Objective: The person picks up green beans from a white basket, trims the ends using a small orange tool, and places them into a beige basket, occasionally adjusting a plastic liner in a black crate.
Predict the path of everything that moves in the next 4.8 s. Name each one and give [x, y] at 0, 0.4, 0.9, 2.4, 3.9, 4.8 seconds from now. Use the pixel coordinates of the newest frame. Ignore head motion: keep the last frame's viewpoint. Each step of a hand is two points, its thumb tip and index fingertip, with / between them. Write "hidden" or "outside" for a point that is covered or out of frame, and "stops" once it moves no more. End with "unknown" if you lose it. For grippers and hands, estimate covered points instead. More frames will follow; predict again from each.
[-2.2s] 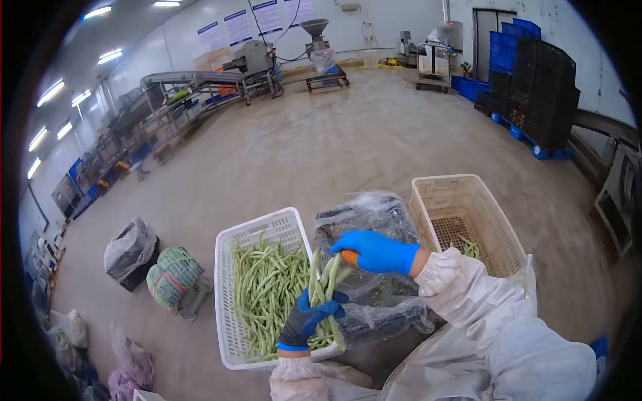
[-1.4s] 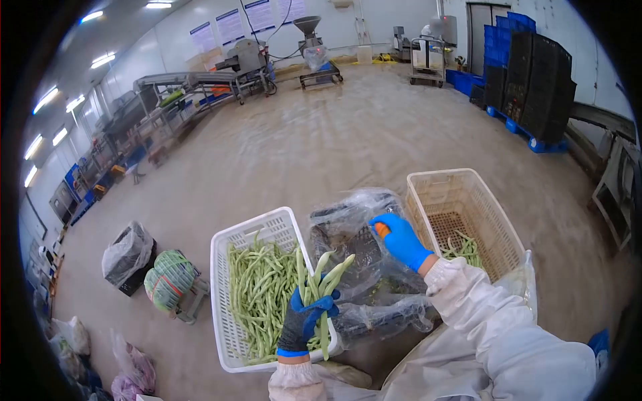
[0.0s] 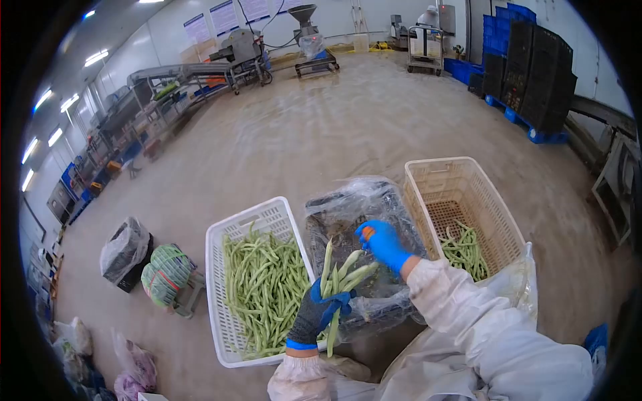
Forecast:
small orange trimming tool: [367, 233] [346, 270] [364, 246] [362, 267] [368, 294] [355, 292]
bunch of green beans: [334, 289] [330, 290] [332, 291] [338, 299] [294, 278] [293, 272]
left hand: [345, 296]/[341, 277] [344, 297]/[341, 282] [345, 298]/[340, 281] [347, 309]/[348, 284] [298, 272]/[286, 260] [312, 270]/[278, 259]
right hand: [362, 233]/[355, 232] [347, 268]/[334, 265] [361, 248]/[354, 243] [356, 265]/[343, 257] [363, 289]/[354, 275] [348, 292]/[345, 293]

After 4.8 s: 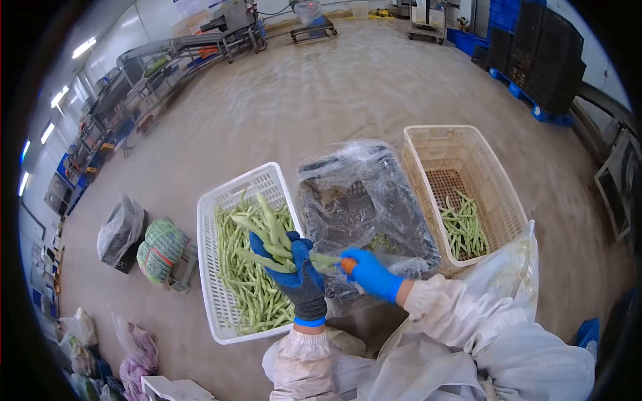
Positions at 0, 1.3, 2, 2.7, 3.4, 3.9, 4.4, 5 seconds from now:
small orange trimming tool: [348, 265] [327, 277] [346, 259] [330, 262] [320, 257] [321, 250] [333, 262] hidden
bunch of green beans: [278, 246] [280, 257] [279, 261] [286, 260] [285, 259] [287, 259] [275, 258] [293, 258]
left hand: [299, 243]/[262, 231] [257, 248]/[259, 222] [255, 250]/[260, 241] [263, 251]/[272, 243] [262, 250]/[269, 244] [263, 249]/[272, 244] [248, 253]/[255, 242] [253, 250]/[261, 238]
right hand: [341, 265]/[337, 266] [320, 276]/[318, 271] [339, 255]/[330, 252] [326, 260]/[321, 258] [317, 252]/[304, 242] [317, 254]/[313, 251] [333, 254]/[327, 248] [354, 245]/[353, 245]

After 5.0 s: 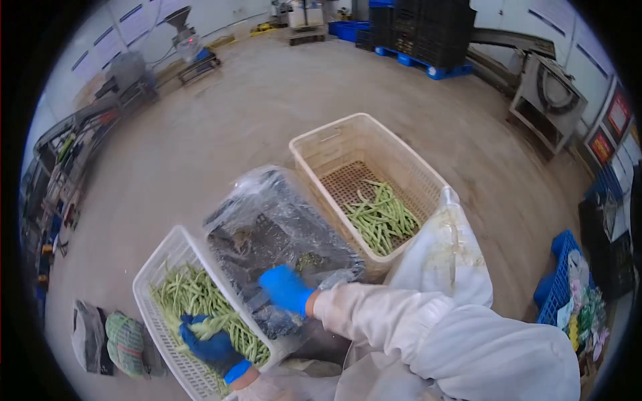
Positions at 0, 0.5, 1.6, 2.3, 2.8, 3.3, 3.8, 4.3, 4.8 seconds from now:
small orange trimming tool: hidden hidden [306, 282] [247, 300] [170, 317] [174, 278] [188, 311] [200, 295] [292, 275]
bunch of green beans: [208, 328] [353, 193] hidden hidden hidden hidden hidden hidden hidden
bunch of green beans: hidden hidden [216, 374] [166, 334] [196, 330] [195, 322] [207, 326] [206, 336] [196, 328]
left hand: [180, 328]/[182, 314] [293, 210]/[278, 208] [217, 367]/[212, 373] [173, 343]/[179, 334] [205, 338]/[217, 322] [199, 341]/[207, 325] [187, 330]/[191, 317] [202, 333]/[204, 320] [185, 317]/[182, 311]
right hand: [266, 288]/[265, 287] [316, 285]/[316, 281] [305, 283]/[294, 272] [239, 298]/[230, 273] [160, 315]/[159, 309] [167, 281]/[165, 282] [180, 315]/[182, 303] [203, 301]/[209, 297] [290, 276]/[289, 276]

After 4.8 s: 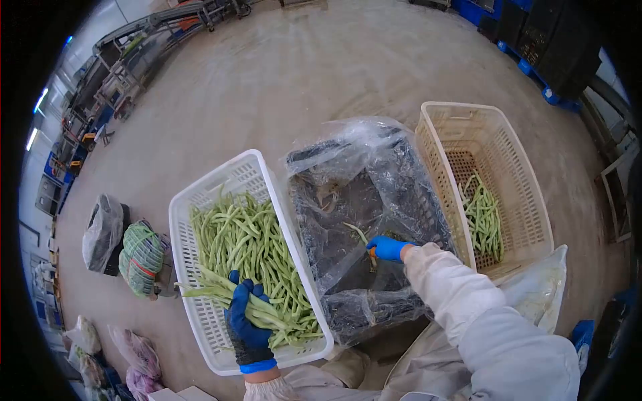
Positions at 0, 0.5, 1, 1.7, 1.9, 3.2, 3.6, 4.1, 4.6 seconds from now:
small orange trimming tool: [372, 254] [368, 280] [356, 339] [429, 330] [431, 317] [404, 249] [405, 278] [396, 289] [387, 299]
bunch of green beans: [251, 306] [242, 309] [286, 297] [366, 354] [364, 346] [367, 346] [369, 339] [368, 332] [365, 336]
single green bean: [358, 232] [361, 232] [310, 289] hidden hidden hidden hidden hidden hidden
left hand: [240, 290]/[235, 274] [237, 298]/[234, 283] [292, 295]/[298, 274] [387, 365]/[387, 346] [386, 359]/[383, 341] [385, 358]/[383, 339] [387, 354]/[382, 335] [383, 343]/[381, 329] [384, 347]/[380, 329]
right hand: [370, 255]/[368, 252] [370, 258]/[368, 254] [349, 331]/[334, 312] [424, 330]/[404, 317] [425, 325]/[406, 318] [396, 247]/[382, 236] [409, 280]/[385, 276] [415, 237]/[409, 234] [389, 301]/[367, 297]

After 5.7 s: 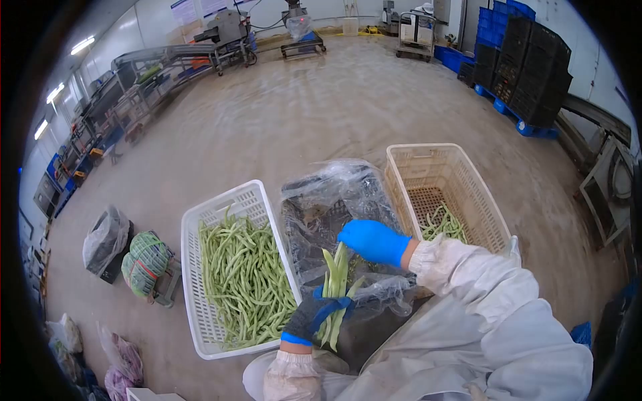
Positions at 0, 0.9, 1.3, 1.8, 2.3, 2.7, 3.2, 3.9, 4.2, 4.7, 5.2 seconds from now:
small orange trimming tool: hidden hidden [333, 268] [330, 267] [335, 274] [346, 257] [361, 233] [351, 294] [342, 296] [385, 216] [356, 256]
bunch of green beans: [335, 293] [323, 287] [330, 285] [330, 285] [330, 285] [331, 283] [334, 284] [285, 283] [284, 285] [302, 283] [279, 281]
left hand: [345, 302]/[345, 292] [330, 299]/[319, 285] [328, 294]/[318, 281] [328, 295]/[319, 280] [324, 294]/[318, 276] [324, 295]/[318, 277] [330, 294]/[326, 272] [284, 272]/[288, 266] [280, 274]/[286, 268] [308, 276]/[313, 270] [264, 271]/[271, 261]
right hand: [353, 242]/[342, 241] [353, 237]/[349, 235] [336, 263]/[325, 262] [337, 268]/[332, 266] [338, 272]/[326, 270] [337, 273]/[333, 271] [357, 226]/[342, 213] [343, 293]/[334, 287] [341, 296]/[332, 289] [378, 217]/[371, 214] [352, 256]/[347, 243]

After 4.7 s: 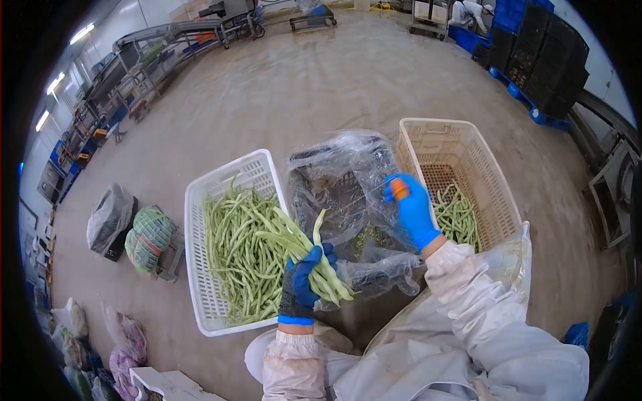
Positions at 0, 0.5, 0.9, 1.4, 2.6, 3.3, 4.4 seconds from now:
small orange trimming tool: [399, 188] [367, 230] [331, 271] [339, 263] [352, 245] [335, 277] [325, 280]
bunch of green beans: [309, 257] [285, 254] [283, 253] [281, 250] [279, 253] stops
left hand: [316, 250]/[321, 244] [269, 243]/[277, 233] [274, 243]/[281, 230] [280, 241]/[283, 225] [276, 240]/[276, 232] [257, 247]/[265, 237] [257, 249]/[264, 240]
right hand: [392, 189]/[385, 186] [363, 229]/[358, 215] [324, 271]/[314, 261] [328, 262]/[318, 257] [350, 246]/[346, 244] [330, 274]/[321, 266] [318, 277]/[310, 273]

